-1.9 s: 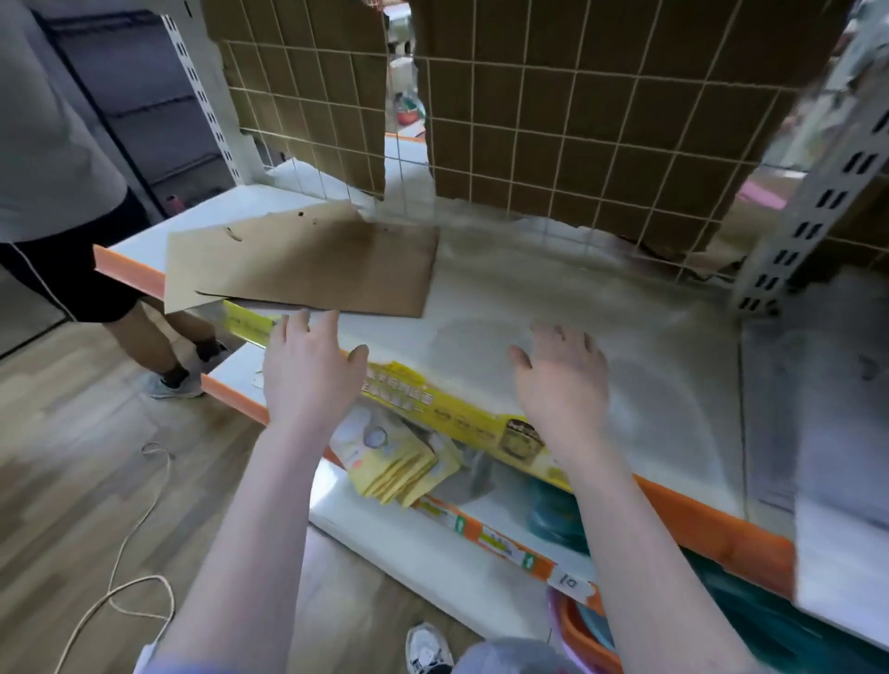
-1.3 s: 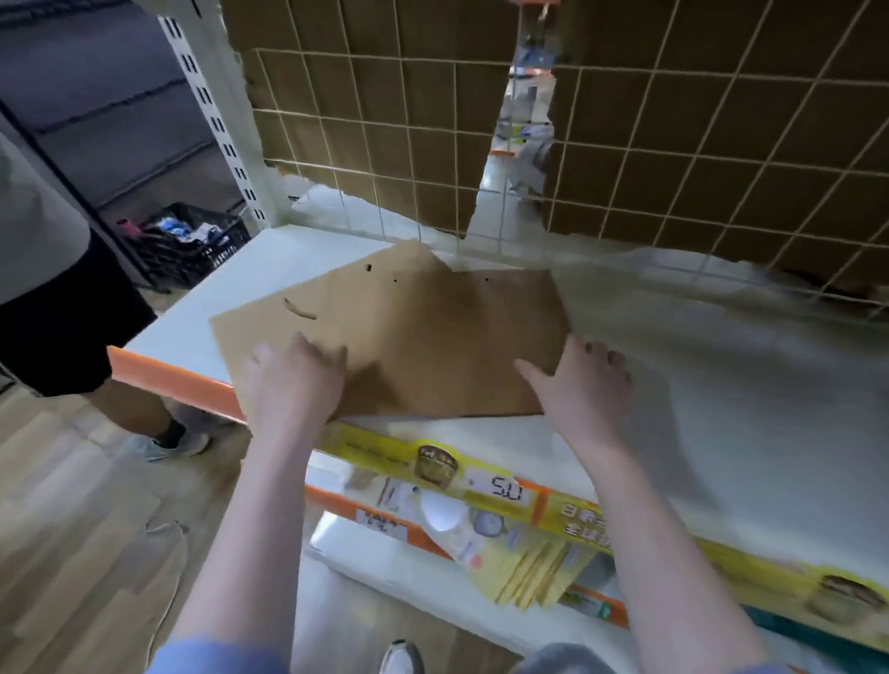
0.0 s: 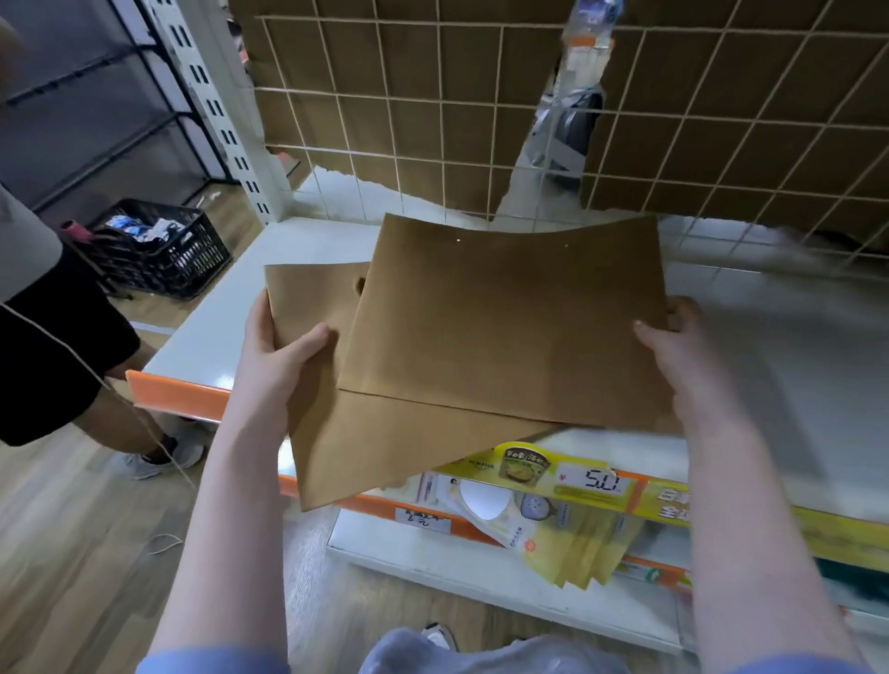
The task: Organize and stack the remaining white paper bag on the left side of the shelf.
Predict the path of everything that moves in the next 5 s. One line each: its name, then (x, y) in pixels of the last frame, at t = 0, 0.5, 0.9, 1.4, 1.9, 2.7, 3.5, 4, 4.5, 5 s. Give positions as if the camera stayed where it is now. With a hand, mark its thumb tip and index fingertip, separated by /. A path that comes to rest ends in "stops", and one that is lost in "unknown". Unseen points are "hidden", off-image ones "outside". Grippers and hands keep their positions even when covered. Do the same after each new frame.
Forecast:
few brown paper bags: (472, 341) (585, 366) (717, 447) outside outside hidden outside outside outside outside
left hand: (326, 326)/(286, 280) (403, 315)/(379, 258) (511, 353)/(484, 294) (672, 497)/(640, 395) outside outside outside outside outside outside
right hand: (629, 319)/(642, 295) (790, 304)/(767, 298) outside outside outside unknown

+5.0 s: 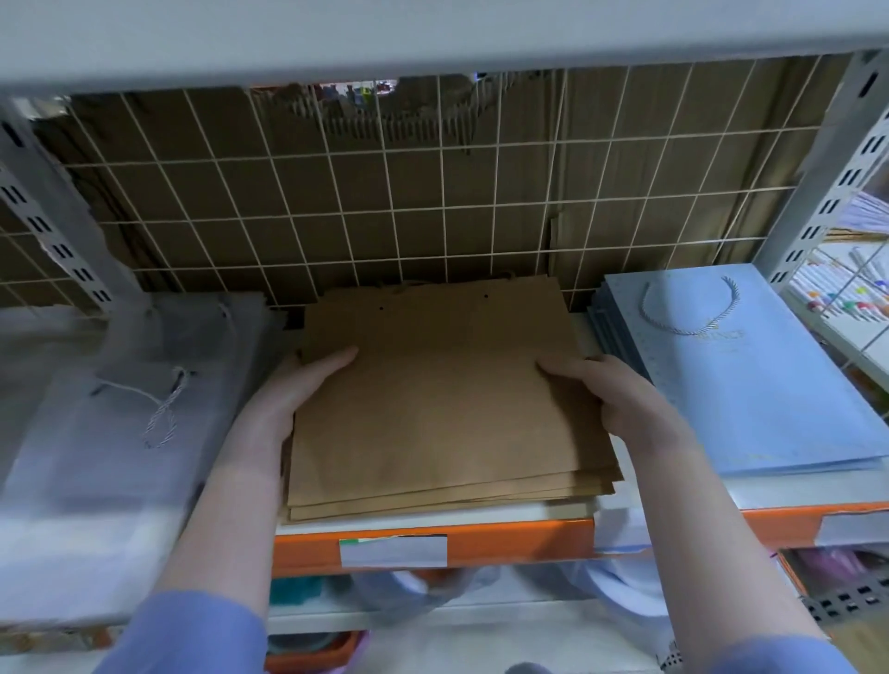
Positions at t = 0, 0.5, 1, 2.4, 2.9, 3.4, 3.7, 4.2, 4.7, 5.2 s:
few brown paper bags: (447, 386) (439, 394) (429, 328) (440, 378) (439, 373) (437, 378) (438, 368) (433, 370) (430, 373) (424, 366)
thick stack of brown paper bags: hidden (414, 264) (422, 186) hidden hidden hidden hidden hidden hidden hidden
left hand: (366, 343)/(322, 350) (341, 357)/(310, 342) (309, 325)/(266, 274) (356, 349)/(324, 348) (351, 337)/(319, 333) (391, 358)/(382, 321) (393, 347)/(383, 314) (398, 356)/(394, 312) (423, 477)/(417, 369) (394, 467)/(413, 365)
right hand: (530, 364)/(544, 374) (532, 371)/(545, 358) (540, 327)/(558, 274) (520, 340)/(548, 345) (528, 333)/(554, 333) (489, 350)/(498, 310) (483, 336)/(492, 304) (485, 339)/(491, 299) (490, 480)/(472, 381) (502, 464)/(474, 371)

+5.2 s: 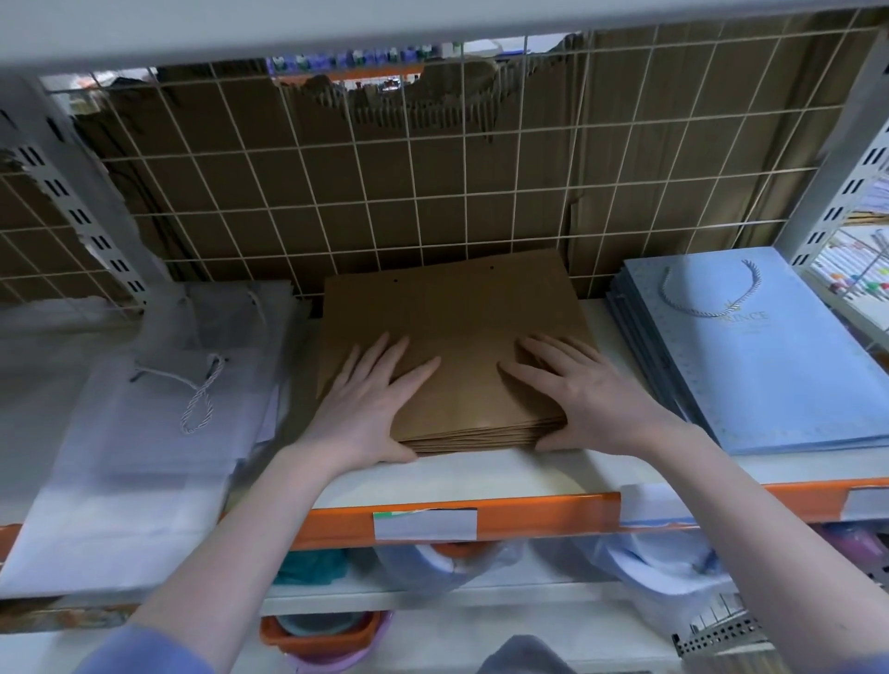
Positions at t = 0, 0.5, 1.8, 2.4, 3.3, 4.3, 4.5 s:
stack of light blue gift bags: (753, 347) (753, 347) (751, 349) (802, 276) (736, 351) (744, 349) (744, 349)
left hand: (422, 446)/(439, 347) (470, 409)/(449, 334) (723, 333)/(688, 340) (748, 295)/(691, 246) (670, 338)/(668, 317) (622, 344)/(588, 307) (540, 371)/(499, 336)
right hand: (528, 442)/(499, 352) (548, 384)/(554, 365) (784, 346)/(800, 344) (862, 293)/(854, 244) (787, 334)/(783, 327) (735, 352)/(725, 325) (648, 372)/(645, 343)

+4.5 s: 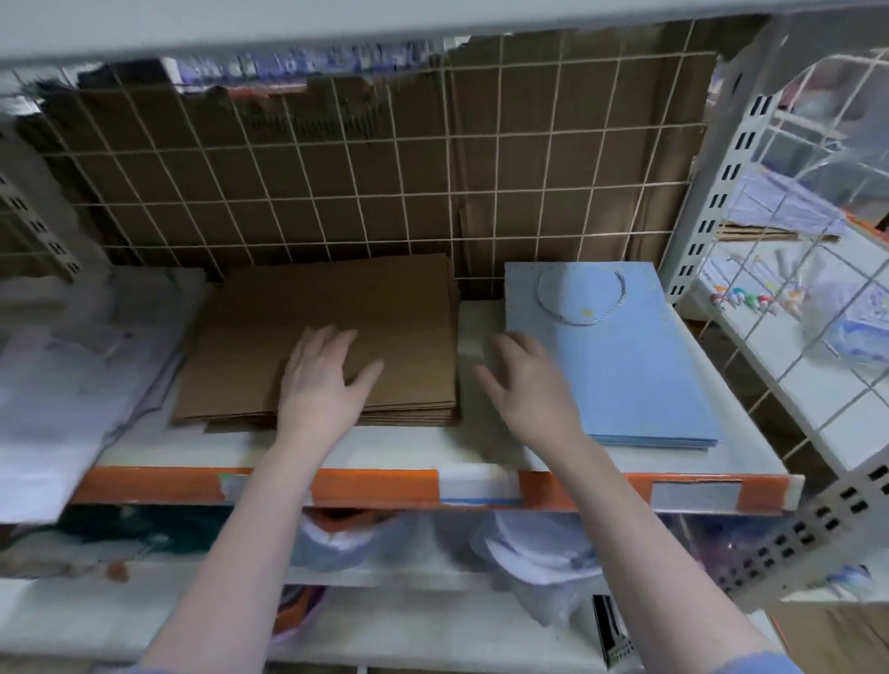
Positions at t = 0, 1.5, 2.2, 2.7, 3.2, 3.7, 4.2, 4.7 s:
few brown paper bags: (326, 333) (328, 334) (332, 330) (335, 325) (339, 321) stops
left hand: (377, 355)/(352, 323) (241, 426)/(227, 325) (244, 418)/(228, 325) (246, 417)/(246, 324) (248, 404)/(246, 318) (245, 364)/(232, 337) (111, 401)/(82, 378) (24, 360)/(10, 367)
right hand: (478, 362)/(490, 337) (415, 415)/(415, 338) (393, 412)/(412, 332) (381, 405)/(414, 328) (385, 401)/(414, 343) (361, 374)/(384, 364) (249, 391)/(269, 374) (105, 365)/(150, 331)

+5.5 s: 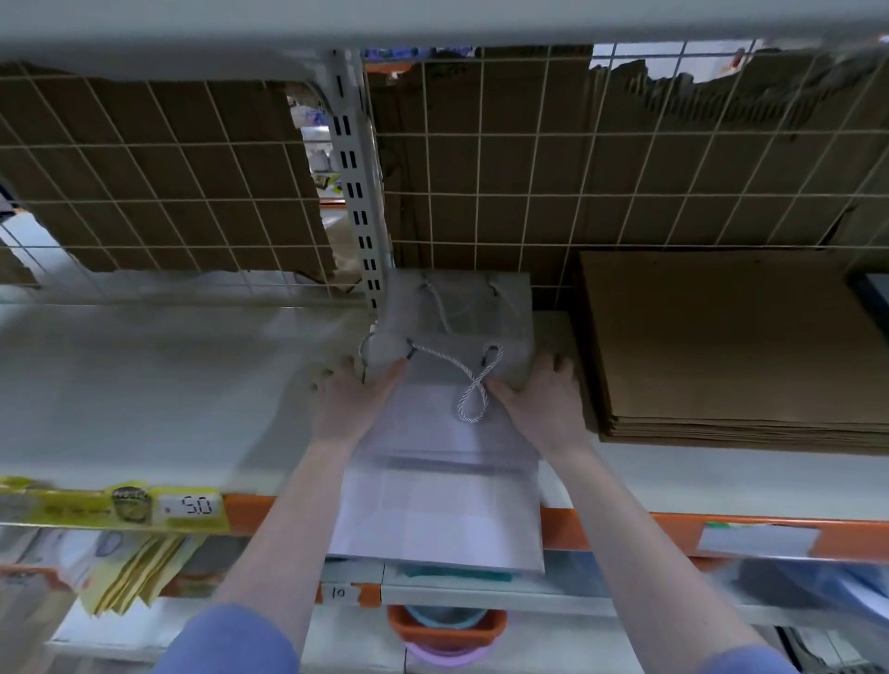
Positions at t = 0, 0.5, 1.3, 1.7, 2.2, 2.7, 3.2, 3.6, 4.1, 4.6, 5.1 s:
stack of translucent white bags: (444, 417) (445, 384) (431, 386) (434, 282) (440, 279) (442, 282) (446, 334) (447, 376) (449, 377) (455, 363) (469, 402)
left hand: (404, 354)/(356, 360) (406, 317)/(386, 348) (402, 323)/(364, 324) (389, 278)/(352, 242) (408, 295)/(366, 263) (395, 309)/(381, 274) (409, 302)/(399, 301) (417, 335)/(365, 320) (387, 327)/(380, 295) (373, 279)/(393, 289) (366, 308)/(404, 325)
right hand: (487, 376)/(540, 354) (474, 328)/(503, 340) (463, 346)/(479, 346) (475, 265)/(501, 215) (475, 291)/(506, 237) (486, 289)/(504, 253) (478, 316)/(494, 313) (478, 348)/(516, 340) (499, 333)/(513, 312) (513, 303)/(509, 285) (533, 360)/(523, 350)

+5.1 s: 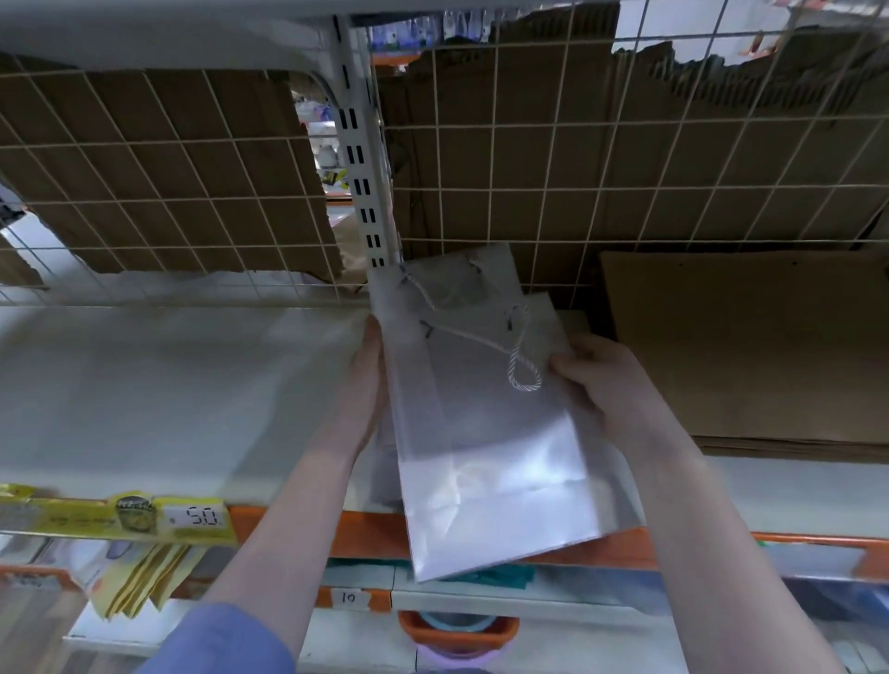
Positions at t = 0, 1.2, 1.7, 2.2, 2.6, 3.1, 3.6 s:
stack of translucent white bags: (483, 410) (469, 381) (472, 296) (471, 292) (475, 341) (468, 358) (464, 366)
left hand: (375, 311)/(414, 327) (436, 330)/(422, 336) (435, 327)/(407, 297) (430, 315)/(409, 292) (429, 311)/(423, 307) (402, 330)/(410, 335) (397, 333)/(395, 336)
right hand: (550, 365)/(539, 354) (490, 335)/(508, 339) (516, 316)/(520, 287) (508, 303)/(518, 270) (515, 309)/(525, 307) (539, 314)/(525, 316) (527, 319)/(521, 348)

